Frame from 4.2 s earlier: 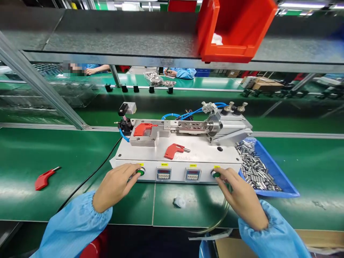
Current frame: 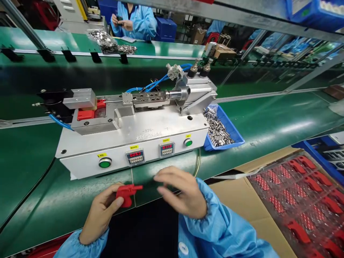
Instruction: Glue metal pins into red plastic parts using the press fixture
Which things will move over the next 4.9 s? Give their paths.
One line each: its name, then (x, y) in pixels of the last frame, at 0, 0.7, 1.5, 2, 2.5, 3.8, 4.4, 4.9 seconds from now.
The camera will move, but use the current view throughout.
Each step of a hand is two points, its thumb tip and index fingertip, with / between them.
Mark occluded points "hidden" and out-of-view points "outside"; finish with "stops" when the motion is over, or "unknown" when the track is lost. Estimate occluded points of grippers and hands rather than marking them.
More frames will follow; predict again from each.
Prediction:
red plastic part: (126, 193) (132, 188) (130, 182) (129, 182) (129, 181) (129, 182) (130, 192) (126, 192)
left hand: (124, 195)/(126, 191) (130, 188)/(131, 185) (129, 184)/(130, 181) (128, 184)/(130, 180) (128, 184)/(130, 180) (129, 184)/(130, 181) (128, 189)/(128, 188) (126, 189)/(126, 188)
right hand: (161, 185)/(152, 180) (159, 179)/(157, 173) (155, 175)/(159, 179) (155, 175)/(159, 179) (155, 175)/(158, 179) (155, 176)/(159, 180) (157, 183)/(160, 178) (151, 183)/(155, 178)

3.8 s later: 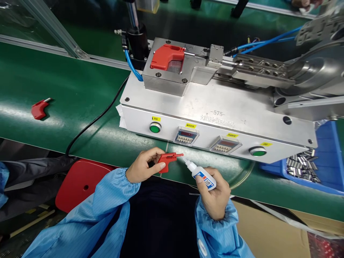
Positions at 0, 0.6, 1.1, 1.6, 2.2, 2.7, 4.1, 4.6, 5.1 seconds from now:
red plastic part: (166, 161) (162, 168) (159, 167) (160, 167) (160, 165) (166, 160) hidden hidden (120, 125)
white glue bottle: (203, 177) (211, 184) (194, 173) stops
left hand: (166, 163)/(166, 159) (163, 166)/(160, 163) (162, 166)/(159, 162) (162, 166)/(159, 163) (161, 163)/(160, 160) (166, 160)/(166, 159) unknown
right hand: (196, 172)/(198, 176) (195, 178)/(198, 175) (182, 171)/(189, 170) (261, 197)/(253, 198) (300, 154)/(302, 156) unknown

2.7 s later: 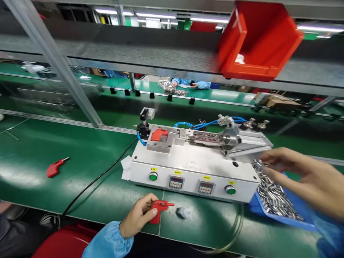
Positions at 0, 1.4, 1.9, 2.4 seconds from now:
red plastic part: (159, 209) hidden hidden (129, 176)

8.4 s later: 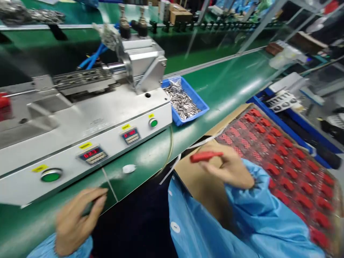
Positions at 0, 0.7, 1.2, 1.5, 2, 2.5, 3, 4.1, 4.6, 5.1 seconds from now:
red plastic part: (204, 156) (98, 184) (92, 186) (91, 185) (93, 185) (92, 185) (92, 185) (99, 190) (99, 186) (96, 182)
white glue bottle: (129, 169) (123, 163) (123, 166) (124, 163) (125, 163) (123, 164) (122, 165) (121, 161) stops
small metal pin: hidden hidden hidden hidden hidden hidden hidden hidden (181, 96) (75, 90)
left hand: (109, 195)/(112, 188) (97, 183)/(104, 186) (92, 185)/(100, 186) (91, 185)/(100, 185) (92, 185)/(100, 185) (92, 184)/(101, 183) (93, 184)/(99, 183) (96, 189)/(99, 181) (95, 186)/(99, 176) (93, 182)/(103, 172)
right hand: (200, 158)/(194, 156) (124, 165)/(121, 160) (122, 168)/(125, 165) (124, 167)/(125, 162) (124, 165)/(126, 160) (123, 165)/(126, 161) (124, 166)/(125, 162) (167, 127)/(164, 127) (173, 94)/(181, 98) (72, 87)/(79, 94)

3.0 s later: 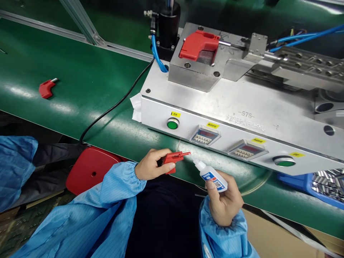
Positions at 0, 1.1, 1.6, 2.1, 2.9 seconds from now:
red plastic part: (197, 44) (197, 44) (197, 44) (197, 44) (205, 43)
red plastic part: (173, 160) (166, 163) (170, 162) (175, 160) (169, 149)
white glue bottle: (212, 178) (222, 180) stops
left hand: (177, 163)/(175, 162) (170, 164)/(168, 153) (172, 161)/(173, 153) (178, 161)/(180, 155) (174, 154)/(173, 145)
right hand: (207, 177)/(208, 172) (300, 198)/(290, 191) outside unknown

